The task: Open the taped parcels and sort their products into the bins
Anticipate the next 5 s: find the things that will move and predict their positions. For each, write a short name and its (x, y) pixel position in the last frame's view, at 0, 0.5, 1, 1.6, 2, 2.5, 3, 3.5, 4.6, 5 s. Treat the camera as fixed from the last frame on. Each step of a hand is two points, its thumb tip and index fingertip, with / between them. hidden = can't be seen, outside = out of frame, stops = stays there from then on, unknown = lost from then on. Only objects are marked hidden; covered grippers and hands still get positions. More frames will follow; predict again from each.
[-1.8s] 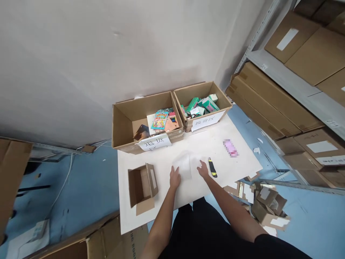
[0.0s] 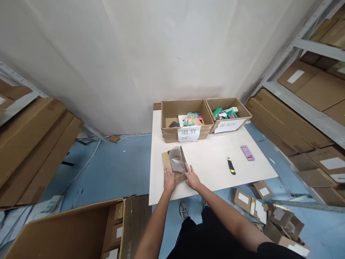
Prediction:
small open cardboard box: (175, 164) (199, 153) (301, 191) (286, 219) stops
clear bubble wrap sheet: (176, 160) (191, 152) (257, 178) (292, 223) stops
left hand: (178, 180)/(174, 173) (196, 169)/(200, 169) (285, 197)/(287, 198) (302, 202)/(306, 195) (230, 187)/(226, 176) outside outside outside (145, 223)/(139, 219) (143, 214)/(138, 208)
right hand: (187, 180)/(183, 173) (210, 170)/(209, 169) (302, 213)/(300, 211) (329, 224)/(328, 215) (262, 181)/(260, 171) (163, 242)/(152, 233) outside (102, 253)/(91, 252) (151, 210)/(142, 206) (150, 208)/(140, 206)

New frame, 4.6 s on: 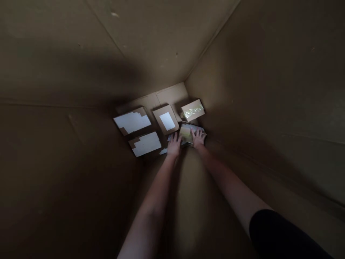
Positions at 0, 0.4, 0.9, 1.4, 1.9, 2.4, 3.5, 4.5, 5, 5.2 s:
small parcel with shiny tape: (191, 135) (191, 134) (192, 141) hidden hidden outside outside outside outside outside
left hand: (180, 149)/(181, 135) (186, 138)/(191, 127) (185, 146)/(187, 128) unknown
right hand: (190, 144)/(192, 129) (192, 142)/(192, 126) (198, 152)/(190, 128) unknown

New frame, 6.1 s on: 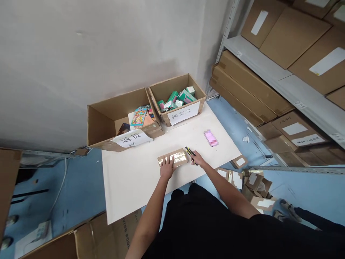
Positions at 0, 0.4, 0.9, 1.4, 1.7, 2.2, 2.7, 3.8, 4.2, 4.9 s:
small parcel with shiny tape: (172, 159) (173, 158) (174, 159) (170, 157) (172, 156) (172, 159) (172, 158) (181, 158) (166, 166) (149, 174)
black and yellow utility knife: (190, 153) (190, 155) (196, 159) (171, 139) (185, 150) (188, 146) (189, 152) (189, 148) (179, 160) (154, 174)
left hand: (176, 166)/(174, 156) (175, 166)/(173, 156) (175, 165)/(173, 156) (167, 172)/(168, 164) (169, 164)/(174, 152) (180, 164)/(172, 156) (179, 162)/(171, 155) (179, 169)/(178, 159) (159, 180)/(160, 166) (143, 180)/(141, 165)
right hand: (189, 153)/(191, 154) (188, 155)/(192, 159) (193, 158)/(195, 162) (169, 144)/(175, 141) (180, 155)/(186, 152) (188, 146)/(188, 149) (188, 152)/(191, 157) (186, 147)/(187, 150) (178, 156)/(178, 159) (152, 170)/(154, 172)

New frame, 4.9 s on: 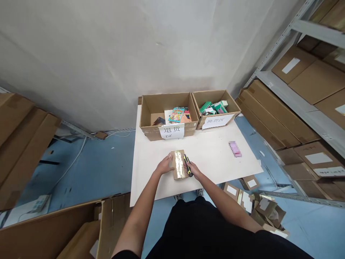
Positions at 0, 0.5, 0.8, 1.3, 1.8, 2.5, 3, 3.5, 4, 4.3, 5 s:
small parcel with shiny tape: (180, 164) (189, 162) (190, 162) (189, 161) (191, 161) (197, 158) (195, 157) (198, 157) (204, 155) (202, 155) (199, 156)
black and yellow utility knife: (188, 164) (190, 154) (189, 153) (192, 161) (206, 179) (212, 150) (212, 158) (211, 159) (212, 143) (215, 156) (216, 156)
left hand: (173, 169)/(172, 155) (187, 171)/(185, 154) (188, 171)/(185, 154) (188, 171)/(186, 155) (188, 170)/(185, 154) (199, 165)/(197, 157) (197, 163)/(196, 156) (195, 158)/(193, 152) (197, 163)/(201, 154) (202, 166)/(203, 152) (202, 163)/(200, 155)
right hand: (185, 161)/(185, 164) (190, 156)/(190, 151) (188, 155)/(188, 150) (189, 165)/(190, 156) (206, 184)/(204, 176) (210, 153)/(211, 150) (213, 158)/(214, 161) (209, 162)/(211, 162) (208, 146)/(212, 146) (210, 159)/(215, 157) (216, 154)/(218, 159)

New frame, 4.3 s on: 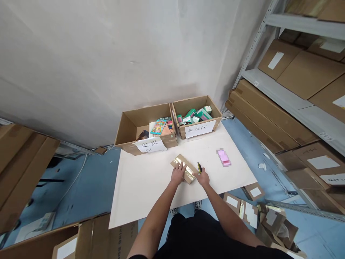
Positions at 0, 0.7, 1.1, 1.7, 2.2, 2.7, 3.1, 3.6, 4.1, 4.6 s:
small parcel with shiny tape: (184, 168) (182, 169) (182, 170) (182, 170) (178, 172) (174, 173) (172, 173) (175, 174) stops
black and yellow utility knife: (199, 168) (199, 169) (199, 168) (202, 176) (207, 173) stops
left hand: (184, 181)/(186, 165) (185, 177)/(183, 168) (185, 177)/(183, 168) (185, 176)/(183, 167) (175, 174)/(171, 168) (173, 173)/(167, 169) (164, 172)/(166, 174) (165, 175)/(167, 168) (175, 187)/(176, 189) (176, 197)/(175, 190)
right hand: (193, 172)/(200, 169) (198, 167)/(200, 172) (198, 167)/(201, 173) (201, 175)/(205, 179) (210, 168)/(212, 166) (177, 170)/(182, 164) (176, 168)/(180, 160) (186, 173)/(190, 162) (180, 173)/(177, 164) (177, 173)/(181, 158)

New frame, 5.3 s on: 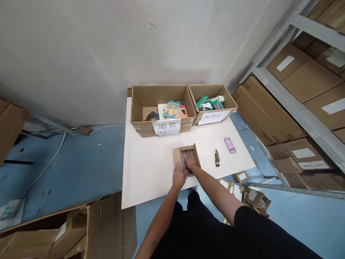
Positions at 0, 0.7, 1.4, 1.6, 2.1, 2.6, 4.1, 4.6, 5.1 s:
small parcel with shiny tape: (187, 160) (189, 160) (190, 161) (190, 160) (184, 156) (158, 157) stops
clear bubble wrap sheet: (185, 158) (188, 159) (188, 159) (190, 158) (187, 151) (186, 155) (210, 158) stops
orange carded product pack: hidden hidden hidden hidden hidden (192, 148) (188, 153) (187, 136) (203, 134)
left hand: (187, 176)/(187, 175) (189, 175)/(188, 175) (187, 177)/(187, 176) (188, 176)/(188, 175) (179, 171)/(181, 172) (157, 172)/(159, 172) (183, 152)/(183, 155) (185, 137)/(183, 138) (200, 136)/(193, 131)
right hand: (186, 169)/(183, 153) (186, 165)/(183, 155) (186, 164)/(183, 157) (188, 162)/(184, 154) (191, 160)/(187, 149) (194, 163)/(189, 152) (198, 166)/(190, 158) (197, 155)/(194, 147) (211, 137)/(206, 130)

